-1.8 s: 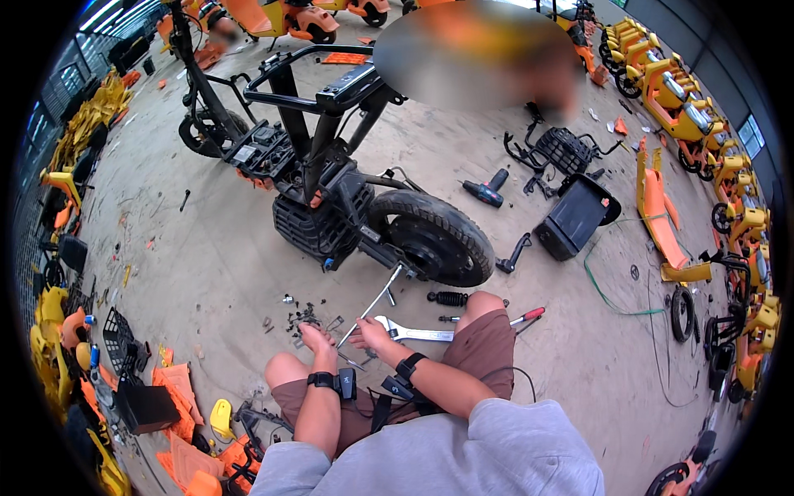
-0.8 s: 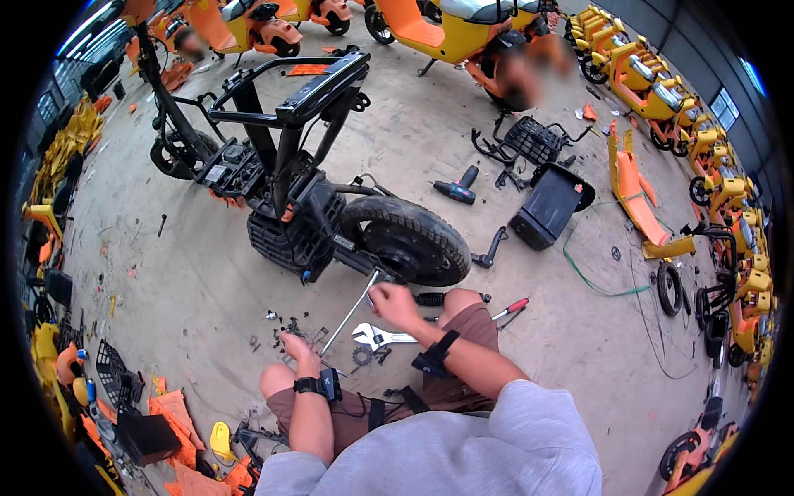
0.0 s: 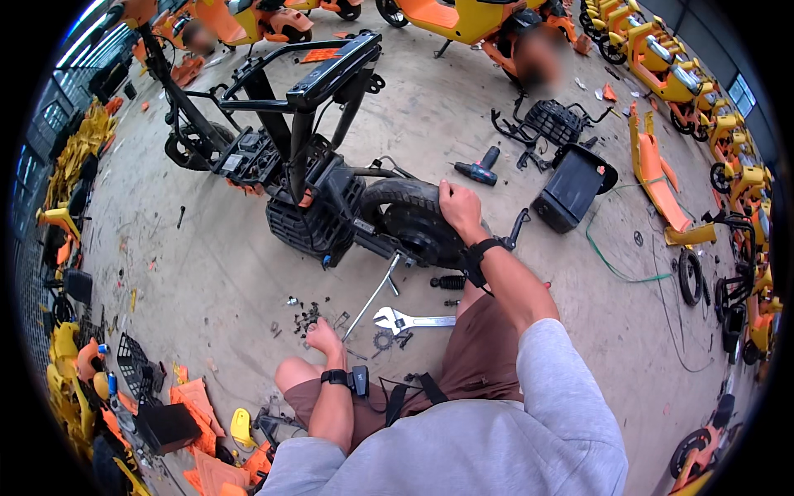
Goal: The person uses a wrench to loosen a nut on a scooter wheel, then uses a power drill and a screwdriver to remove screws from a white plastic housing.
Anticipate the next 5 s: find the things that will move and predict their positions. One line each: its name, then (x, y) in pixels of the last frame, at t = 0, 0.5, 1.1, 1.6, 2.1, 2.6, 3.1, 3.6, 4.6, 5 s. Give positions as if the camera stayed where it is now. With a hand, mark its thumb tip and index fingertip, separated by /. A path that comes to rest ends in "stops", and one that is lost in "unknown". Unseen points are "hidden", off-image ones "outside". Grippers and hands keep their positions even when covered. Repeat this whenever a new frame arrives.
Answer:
left hand: (321, 319)/(324, 331) (325, 318)/(322, 324) (320, 321)/(320, 325) (343, 329)/(344, 322) (330, 317)/(334, 326) (334, 316)/(344, 319) (298, 329)/(346, 311) (343, 327)/(356, 326) (339, 325)/(348, 327) (350, 331)/(356, 330)

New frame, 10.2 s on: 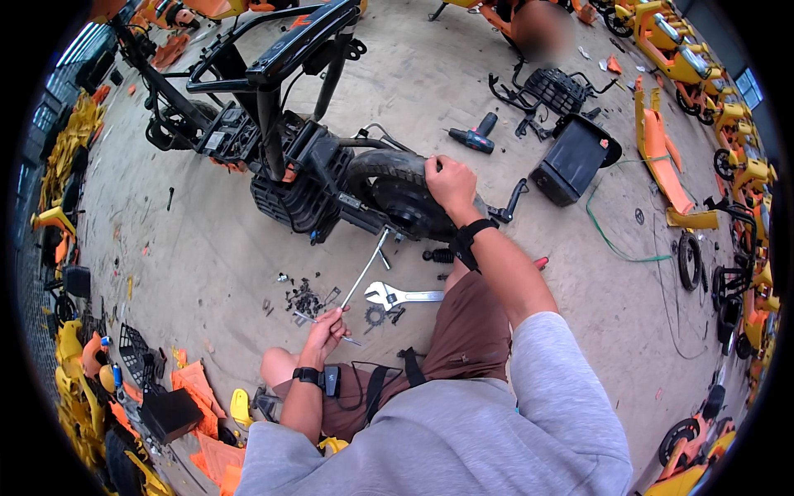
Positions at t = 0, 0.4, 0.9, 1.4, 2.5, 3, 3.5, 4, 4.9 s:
left hand: (339, 308)/(349, 308) (331, 301)/(339, 303) (342, 311)/(339, 305) (316, 299)/(355, 300) (353, 299)/(351, 316) (360, 303)/(356, 314) (359, 299)/(355, 310) (329, 295)/(308, 294) (344, 305)/(341, 313)
right hand: (435, 157)/(438, 163) (435, 158)/(438, 165) (432, 159)/(435, 166) (438, 157)/(442, 160) (437, 158)/(439, 161) (438, 159)/(440, 162) (406, 231)/(403, 224) (373, 253)/(367, 256) (412, 144)/(425, 155)

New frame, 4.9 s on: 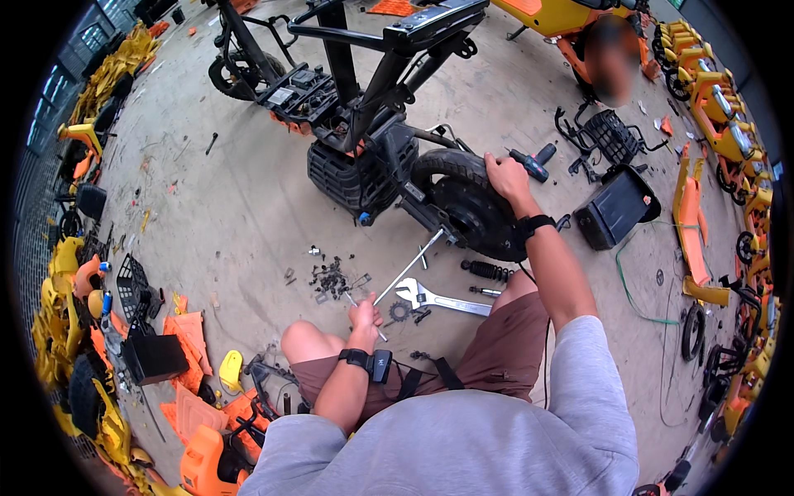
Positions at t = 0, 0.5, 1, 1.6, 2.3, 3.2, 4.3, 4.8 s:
silver T-handle socket wrench: (407, 269) (409, 268) (405, 268) (415, 270) (404, 269) (413, 265) (403, 283) (380, 297)
left hand: (373, 293)/(368, 300) (375, 301)/(366, 307) (368, 293)/(364, 296) (383, 305)/(389, 302) (336, 284)/(376, 276) (394, 297)/(386, 313) (399, 308)/(392, 317) (344, 306)/(339, 309)
right hand: (488, 153)/(494, 167) (492, 156)/(498, 172) (490, 155)/(496, 170) (492, 156)/(498, 175) (488, 157)/(497, 174) (487, 157)/(496, 174) (489, 156)/(496, 174) (489, 172)/(497, 161)

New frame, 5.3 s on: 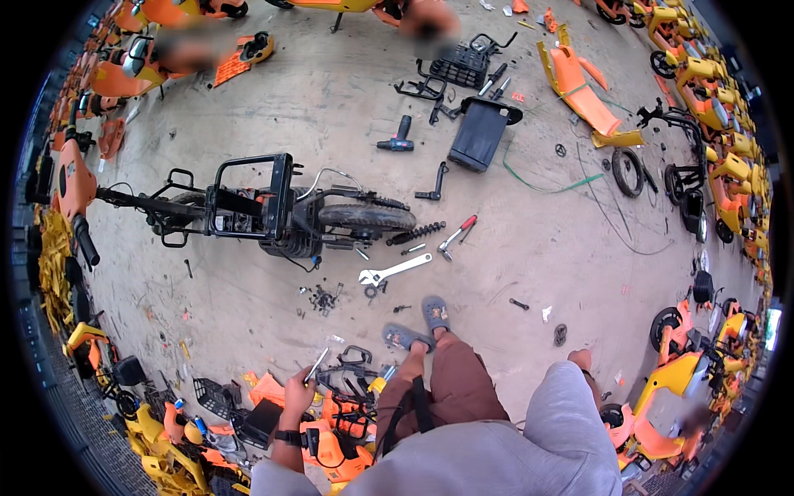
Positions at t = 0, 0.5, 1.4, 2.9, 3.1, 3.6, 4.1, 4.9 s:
silver T-handle socket wrench: (315, 366) (215, 368) (299, 302) (339, 353) (319, 454) (279, 324) (326, 296) (163, 258)
left hand: (308, 375)/(307, 366) (261, 348)/(266, 341) (254, 365)/(252, 360) (302, 436)/(321, 444) (350, 427)/(367, 441) (311, 400)/(324, 391) (287, 350)/(299, 348) (257, 283)/(269, 297)
right hand: (570, 350)/(570, 352) (530, 393)/(526, 393) (588, 315)/(583, 317) (555, 184)/(552, 190) (539, 180)/(535, 185) (540, 189)/(537, 193) (555, 203)/(551, 204) (566, 223)/(562, 226)

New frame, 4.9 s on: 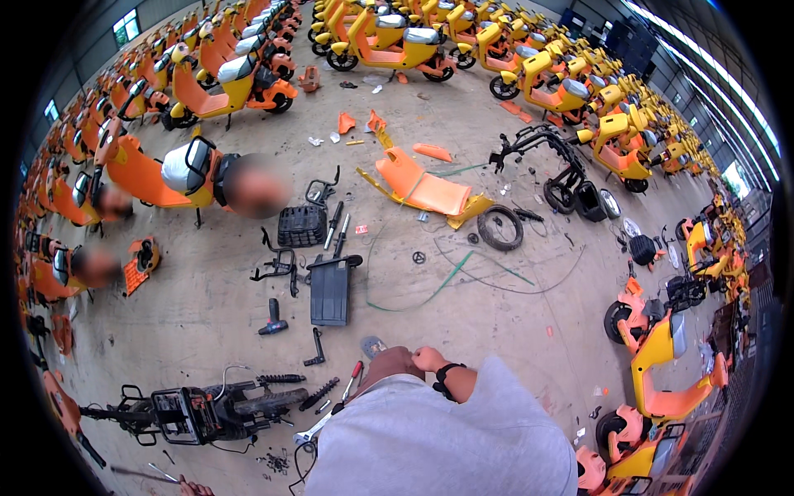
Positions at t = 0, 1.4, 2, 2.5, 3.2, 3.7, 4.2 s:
silver T-handle socket wrench: (144, 475) (194, 355) (179, 350) (193, 348) (216, 452) outside outside
left hand: (189, 481)/(196, 487) (225, 399)/(228, 405) (165, 403)/(169, 414) (205, 369)/(204, 376) (231, 463)/(237, 464) outside outside
right hand: (413, 357)/(415, 357) (419, 367)/(418, 369) (414, 366)/(412, 367) (425, 373)/(424, 374) (430, 360)/(429, 361) (357, 349)/(357, 351) (358, 370)/(358, 368)

